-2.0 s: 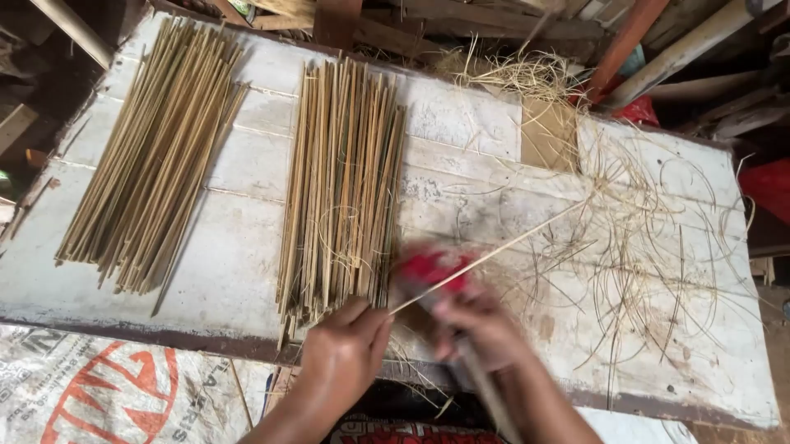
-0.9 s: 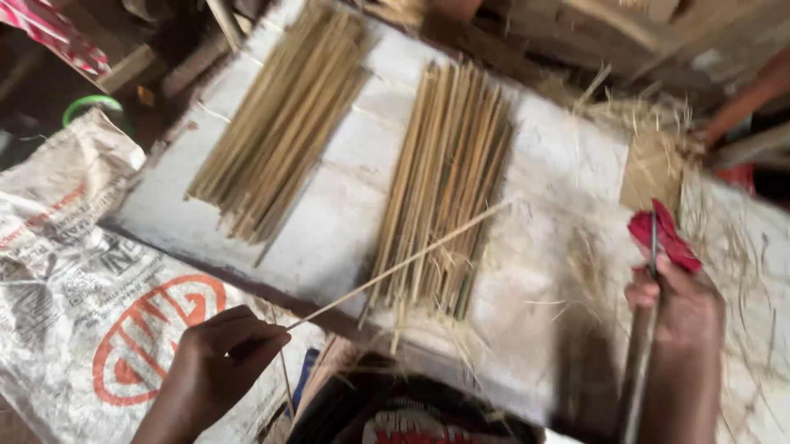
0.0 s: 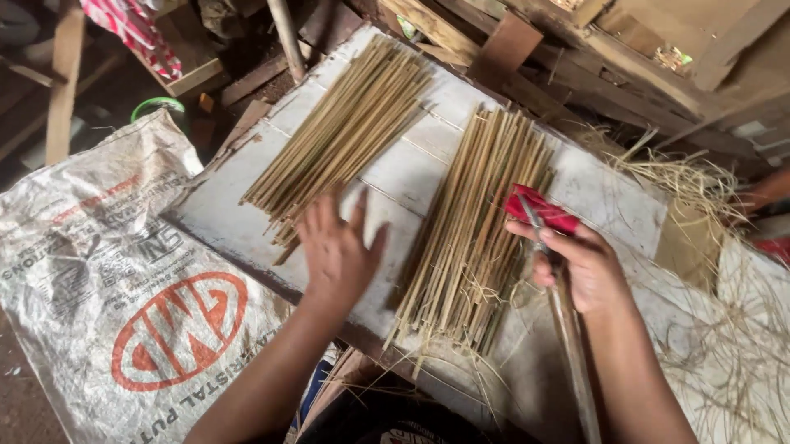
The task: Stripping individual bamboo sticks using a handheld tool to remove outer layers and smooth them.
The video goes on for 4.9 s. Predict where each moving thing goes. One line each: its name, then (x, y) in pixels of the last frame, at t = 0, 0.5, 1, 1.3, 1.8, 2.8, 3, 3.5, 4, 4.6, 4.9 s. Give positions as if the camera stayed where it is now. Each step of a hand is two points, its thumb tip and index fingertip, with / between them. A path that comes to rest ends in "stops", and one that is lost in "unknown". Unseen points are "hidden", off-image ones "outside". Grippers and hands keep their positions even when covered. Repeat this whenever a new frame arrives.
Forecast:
long-handled knife: (562, 302) (639, 418) (648, 434) (632, 431) (612, 429) (564, 434) outside outside outside outside outside
thin bamboo stick: hidden (446, 216) (453, 248) (405, 286) (454, 256) (630, 350) (620, 367) (629, 373) (640, 387) (602, 375) (623, 379)
left hand: (383, 225)/(363, 191) (429, 260)/(431, 257) (427, 304)/(431, 281) (373, 347)/(374, 337) (417, 287)/(422, 283) (524, 372)/(520, 374) (506, 380)/(510, 382) (521, 387)/(528, 386) (518, 398)/(507, 403) (511, 371)/(515, 374) (501, 390)/(520, 382)
right hand: (542, 231)/(530, 214) (641, 382)/(626, 357) (645, 408)/(643, 383) (626, 401)/(626, 384) (604, 397)/(604, 381) (544, 382)/(532, 361) (630, 379)/(614, 373) (593, 385)/(586, 367) outside (630, 381)/(610, 352) outside

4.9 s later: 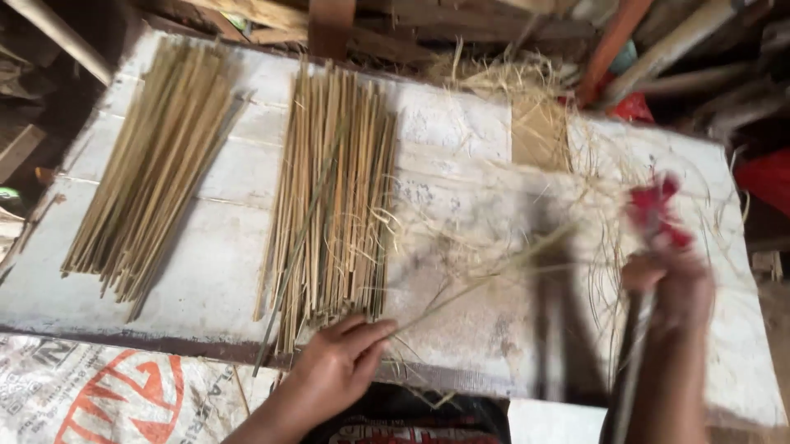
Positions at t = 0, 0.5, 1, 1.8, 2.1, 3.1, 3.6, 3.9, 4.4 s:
long-handled knife: (639, 318) (610, 308) (632, 310) (463, 364) (636, 302) (603, 334) (579, 346) (496, 355) (496, 350)
thin bamboo stick: (481, 281) (479, 286) (484, 286) (501, 258) (482, 285) (495, 295) (524, 278) (528, 264) (494, 275)
left hand: (381, 340)/(396, 324) (388, 346)/(397, 345) (388, 347)/(392, 347) (411, 332)/(422, 328) (378, 354)/(388, 351) (392, 361)/(410, 346) (420, 328)/(426, 327) (428, 309)/(432, 309) (411, 316)/(420, 312)
right hand: (640, 242)/(653, 228) (614, 235)/(595, 195) (644, 229)/(620, 198) (450, 321)/(438, 318) (644, 233)/(634, 197) (586, 248)/(574, 237) (555, 268)/(539, 270) (471, 307)/(450, 285) (471, 302)/(467, 290)

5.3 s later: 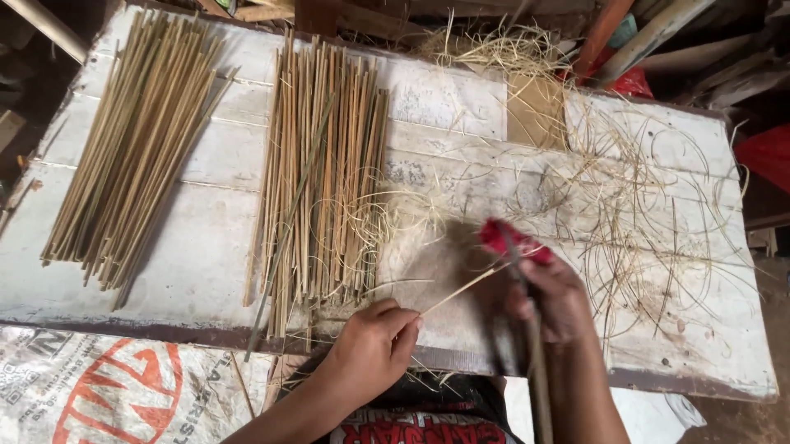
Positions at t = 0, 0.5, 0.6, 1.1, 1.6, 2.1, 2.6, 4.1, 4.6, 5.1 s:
long-handled knife: (532, 331) (566, 318) (558, 327) (561, 332) (578, 322) (633, 328) (591, 321) (504, 336) (513, 328) (527, 314)
thin bamboo stick: (451, 296) (451, 297) (387, 232) (242, 164) (474, 228) (550, 241) (533, 252) (459, 282) (464, 274) (457, 271)
clump of curly bamboo shavings: (383, 217) (383, 217) (383, 217) (383, 217) (385, 229) (519, 60) (489, 46) stops
left hand: (415, 324)/(417, 329) (414, 339)/(421, 339) (372, 273)/(382, 294) (322, 223)/(343, 216) (429, 265)/(439, 163) (511, 53)/(523, 47) (473, 267)/(468, 253) (401, 327)/(406, 331) (398, 329)/(403, 331) (396, 327)/(399, 336)
right hand: (520, 268)/(507, 241) (573, 264)/(560, 236) (563, 263)/(545, 225) (577, 275)/(557, 257) (591, 263)/(585, 254) (658, 291)/(653, 279) (606, 270)/(593, 234) (478, 278)/(481, 279) (487, 272)/(475, 247) (498, 251)/(490, 235)

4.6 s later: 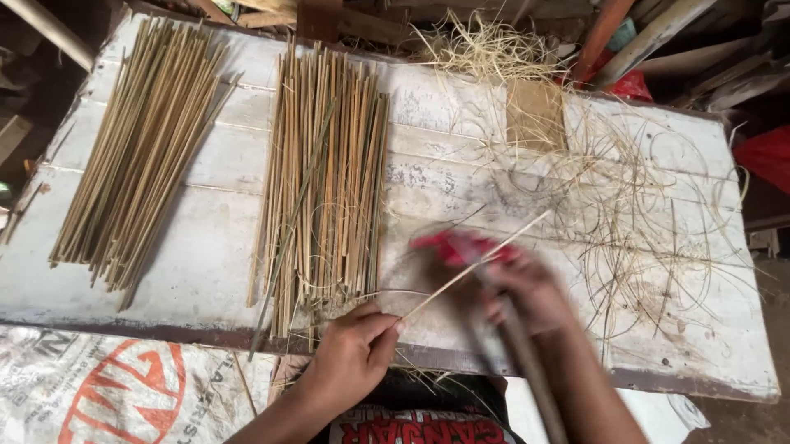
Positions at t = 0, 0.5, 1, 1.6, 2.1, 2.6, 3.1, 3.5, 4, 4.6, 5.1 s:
long-handled knife: (512, 327) (526, 314) (545, 307) (528, 323) (477, 342) (478, 339) (514, 295) (548, 294) (557, 298) (483, 308) (537, 251)
thin bamboo stick: (463, 274) (457, 271) (456, 277) (438, 281) (404, 306) (402, 308) (388, 308) (440, 280) (427, 284) (391, 278) (159, 352)
left hand: (398, 328)/(403, 330) (396, 327)/(399, 335) (395, 339)/(411, 318) (373, 341)/(391, 324) (391, 325)/(402, 306) (392, 320)/(399, 322) (377, 317)/(383, 323) (336, 349)/(348, 347) (321, 353)/(330, 355) (322, 312)/(332, 313) (188, 325)/(193, 324)
right hand: (486, 272)/(474, 248) (496, 251)/(489, 236) (519, 237)/(514, 232) (502, 274)/(505, 252) (448, 288)/(438, 268) (451, 287)/(437, 262) (501, 246)/(487, 224) (542, 241)/(537, 229) (552, 224)/(544, 215) (456, 254)/(441, 239) (527, 178)/(512, 150)

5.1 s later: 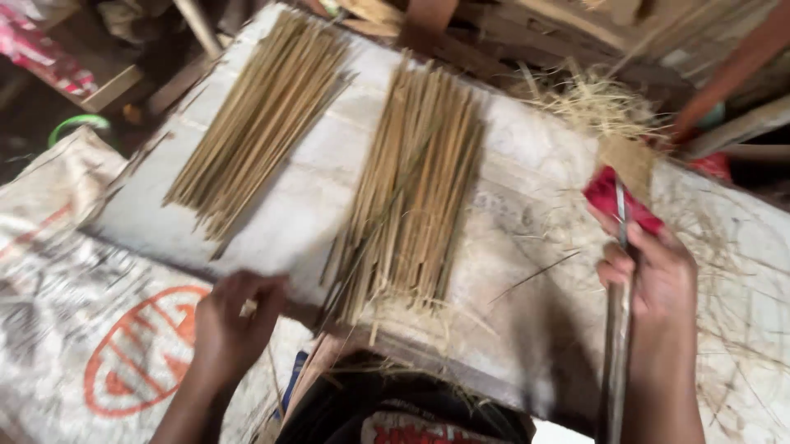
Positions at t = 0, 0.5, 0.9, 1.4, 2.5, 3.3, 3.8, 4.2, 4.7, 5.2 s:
long-handled knife: (620, 302) (435, 224) (526, 262) (580, 349) (675, 367) (685, 371) (565, 374) (549, 384) (606, 374) (699, 360)
thin bamboo stick: (249, 306) (234, 120) hidden hidden hidden hidden hidden hidden hidden hidden
thin green bamboo stick: (375, 232) (375, 232) (375, 232) (418, 167) (570, 316) (576, 312) (568, 292) (566, 277) (552, 274) (547, 297)
left hand: (278, 288)/(282, 289) (232, 204)/(220, 193) (333, 215)/(327, 206) (361, 262)/(365, 260) (458, 346)/(462, 343) (466, 344)/(468, 350) (464, 332)/(471, 339) (467, 332)/(478, 319) (451, 331)/(462, 330) (436, 342)/(448, 347)
right hand: (629, 229)/(613, 199) (391, 154)/(386, 150) (515, 208)/(501, 188) (576, 317)/(568, 295) (691, 296)/(676, 277) (705, 297)/(674, 266) (551, 314)/(551, 302) (526, 323)/(523, 329) (597, 304)/(591, 269) (727, 287)/(722, 244)

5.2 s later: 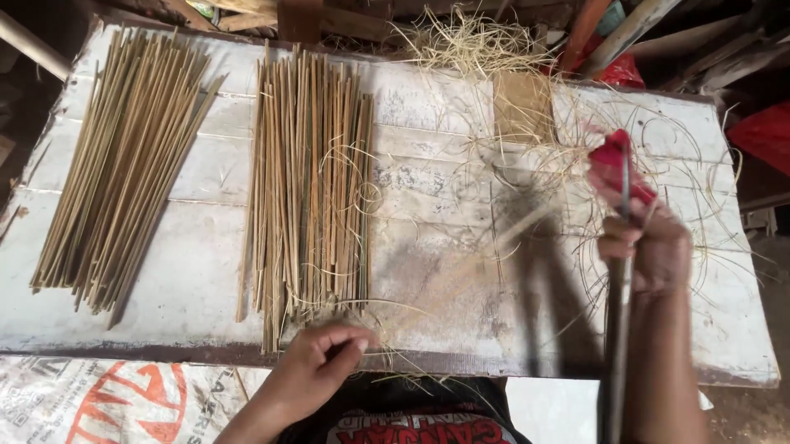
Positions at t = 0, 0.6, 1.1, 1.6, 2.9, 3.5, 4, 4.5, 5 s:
long-handled knife: (620, 284) (534, 309) (541, 316) (551, 305) (558, 305) (509, 327) (508, 319) (561, 293) (559, 294)
thin green bamboo stick: (467, 265) (475, 249) (450, 265) (449, 267) (333, 142) (287, 286) (419, 284) (454, 275) (466, 272)
left hand: (363, 348)/(378, 347) (383, 312)/(392, 304) (367, 318)/(377, 309) (337, 338)/(342, 324) (339, 202)/(374, 194) (345, 276)/(342, 270) (372, 318)/(380, 306) (380, 328)/(384, 325) (398, 334)/(400, 342)
right hand: (628, 205)/(616, 164) (520, 244)/(523, 231) (523, 244)/(525, 232) (533, 237)/(528, 238) (550, 239)/(544, 220) (490, 261)/(450, 230) (491, 253)/(463, 234) (550, 224)/(536, 199) (549, 225)/(541, 205)

